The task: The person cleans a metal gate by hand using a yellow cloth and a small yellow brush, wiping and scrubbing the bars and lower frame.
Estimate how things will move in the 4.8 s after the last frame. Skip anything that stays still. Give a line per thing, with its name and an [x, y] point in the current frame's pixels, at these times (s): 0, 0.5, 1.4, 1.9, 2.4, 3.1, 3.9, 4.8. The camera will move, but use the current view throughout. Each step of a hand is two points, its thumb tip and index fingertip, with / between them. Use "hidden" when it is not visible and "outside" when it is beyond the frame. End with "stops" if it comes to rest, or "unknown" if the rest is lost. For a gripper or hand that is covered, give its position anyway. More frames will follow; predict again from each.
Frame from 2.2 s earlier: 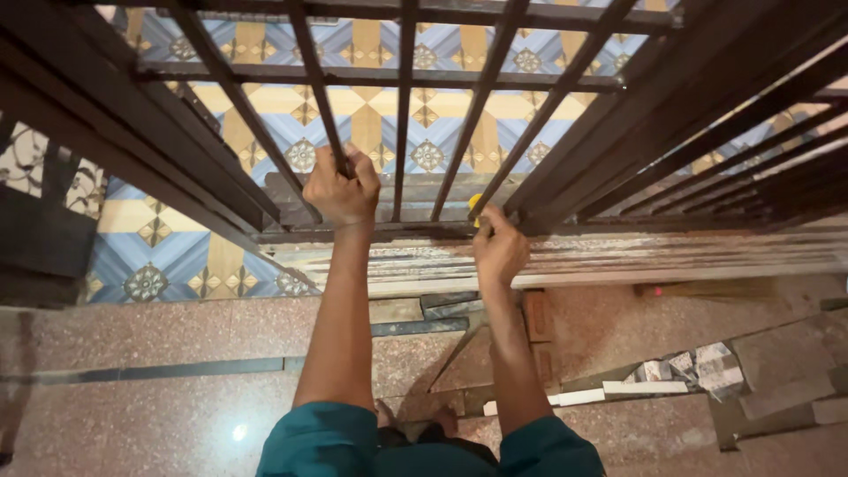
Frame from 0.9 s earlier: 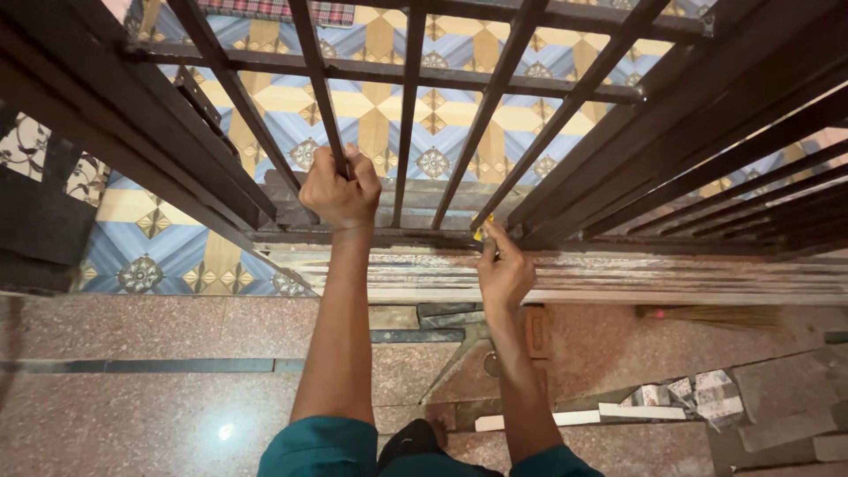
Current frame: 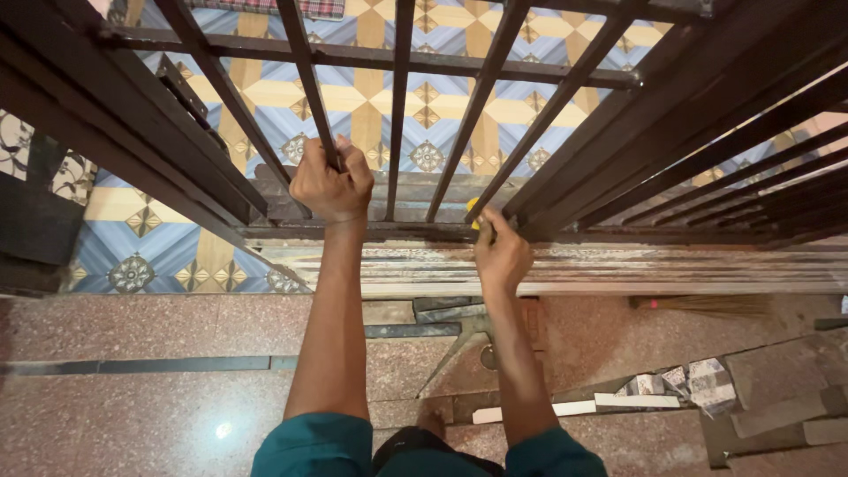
yellow patterned cloth: [474, 211] [473, 212] [479, 215] [472, 215] [499, 196] [524, 165] [477, 201] [572, 113]
right hand: [484, 218]/[485, 210] [484, 221]/[485, 210] [486, 230]/[488, 202] [483, 225]/[486, 206] [498, 211]/[508, 190] [508, 176]/[525, 159] [485, 209]/[493, 193] [561, 142]/[582, 122]

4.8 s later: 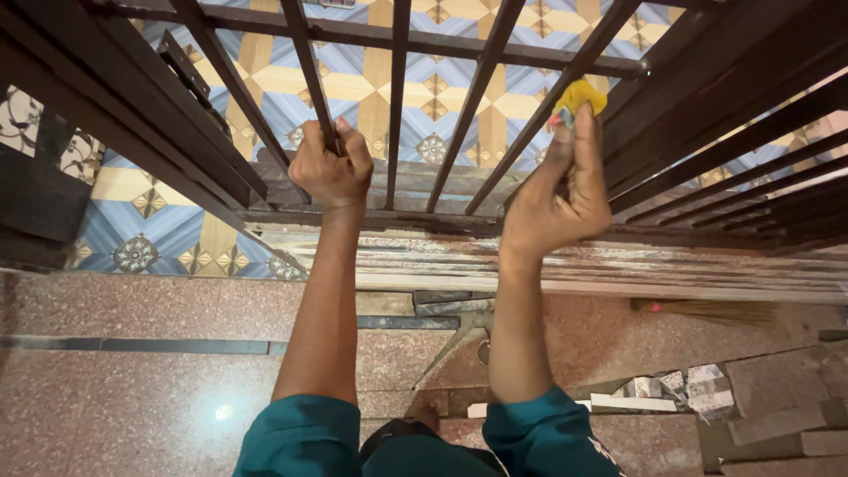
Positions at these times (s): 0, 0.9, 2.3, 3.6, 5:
yellow patterned cloth: [578, 102] [466, 202] [524, 91] [445, 204] [457, 163]
right hand: [565, 132]/[587, 111] [477, 218]/[464, 214] [513, 110]/[513, 109] [443, 218]/[444, 213] [452, 184]/[458, 163]

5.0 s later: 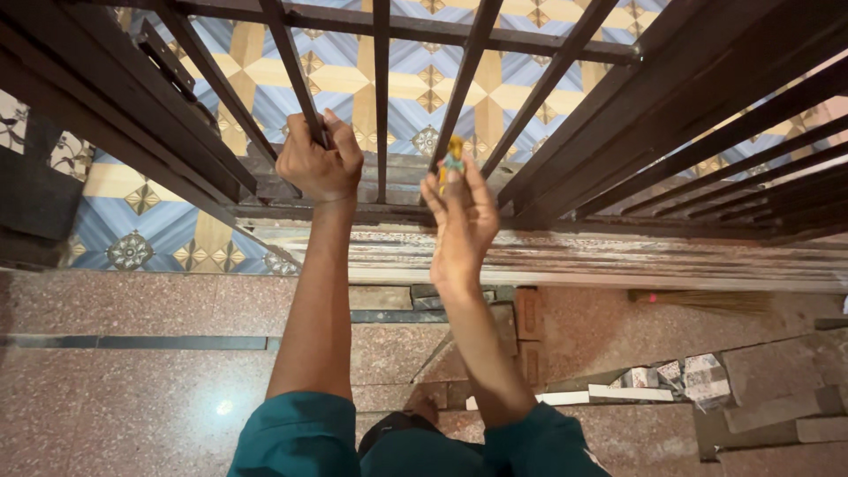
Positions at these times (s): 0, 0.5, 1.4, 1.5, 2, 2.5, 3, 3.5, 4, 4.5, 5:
yellow patterned cloth: [452, 156] [480, 81] [433, 190] [434, 192] [468, 117] [455, 65] [436, 127] [417, 185] [417, 185] [436, 115] [440, 80]
right hand: [447, 177]/[453, 156] [461, 120]/[482, 89] [427, 209]/[439, 188] [430, 207]/[440, 187] [455, 150]/[476, 126] [431, 95]/[443, 76] [418, 147]/[424, 134] [406, 198]/[411, 188] [409, 201]/[414, 189] [433, 134]/[445, 130] [435, 109]/[446, 102]

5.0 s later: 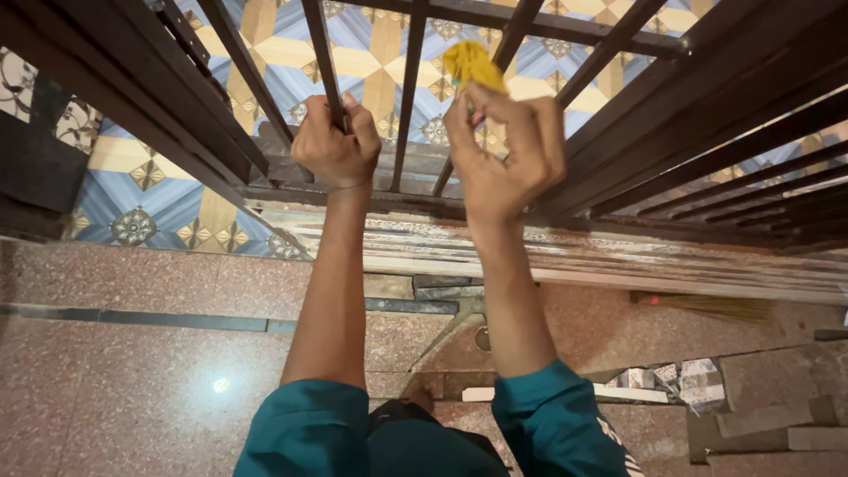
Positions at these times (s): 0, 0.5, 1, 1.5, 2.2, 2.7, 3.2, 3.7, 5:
yellow patterned cloth: [472, 68] [430, 163] [425, 179] [448, 121] [470, 55] [427, 169] [405, 190] [405, 188] [399, 133]
right hand: [463, 98]/[478, 91] [427, 179]/[434, 176] [425, 194]/[432, 192] [442, 142]/[453, 140] [464, 90]/[479, 80] [425, 188]/[432, 182] [395, 202]/[411, 184] [402, 196]/[412, 183] [388, 160]/[427, 116]

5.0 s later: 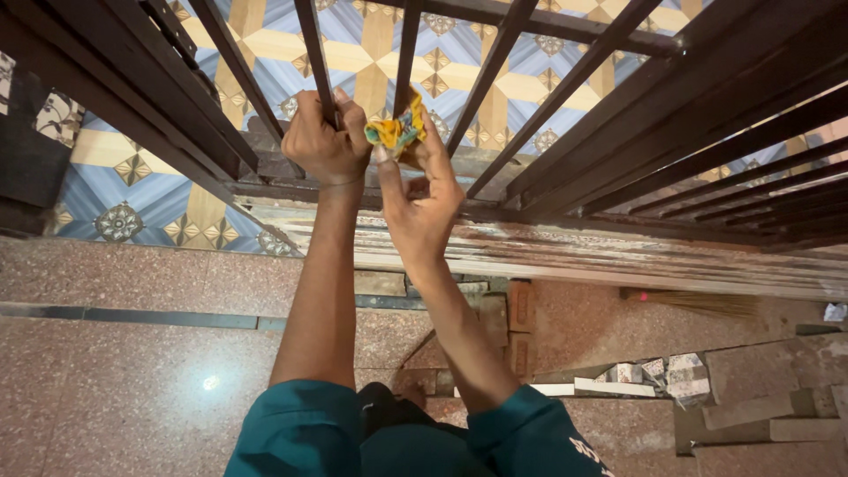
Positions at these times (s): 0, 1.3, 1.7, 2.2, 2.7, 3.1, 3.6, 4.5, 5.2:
yellow patterned cloth: [396, 130] [404, 80] [398, 135] [395, 175] [402, 143] [421, 53] [398, 97] [385, 175] [395, 164]
left hand: [338, 91]/[333, 109] [349, 94]/[341, 117] [358, 100]/[349, 116] [355, 97]/[349, 118] stops
right hand: [386, 158]/[424, 113] [396, 87]/[405, 64] [395, 146]/[402, 114] [384, 183]/[401, 161] [392, 156]/[409, 126] [395, 65]/[425, 28] [388, 103]/[392, 90] [377, 180]/[394, 156] [390, 173]/[392, 142]

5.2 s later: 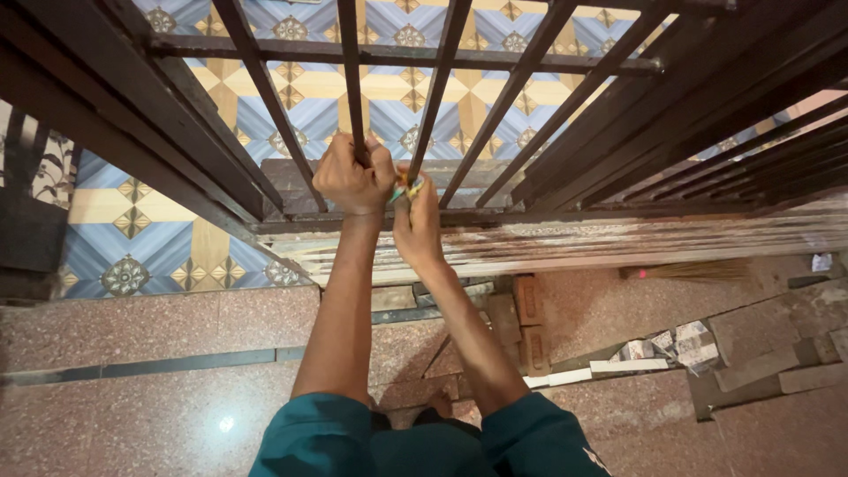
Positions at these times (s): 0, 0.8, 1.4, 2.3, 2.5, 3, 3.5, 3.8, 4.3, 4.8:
yellow patterned cloth: [408, 187] [429, 92] [415, 172] [408, 195] [408, 195] [424, 100] [426, 85] [414, 126] [413, 182] [408, 195]
right hand: [405, 195]/[404, 168] [416, 107]/[404, 105] [406, 180]/[406, 162] [397, 206]/[428, 184] [400, 199]/[405, 182] [417, 110]/[407, 94] [412, 91]/[406, 88] [406, 132]/[407, 119] [405, 190]/[405, 170] [389, 196]/[401, 177]

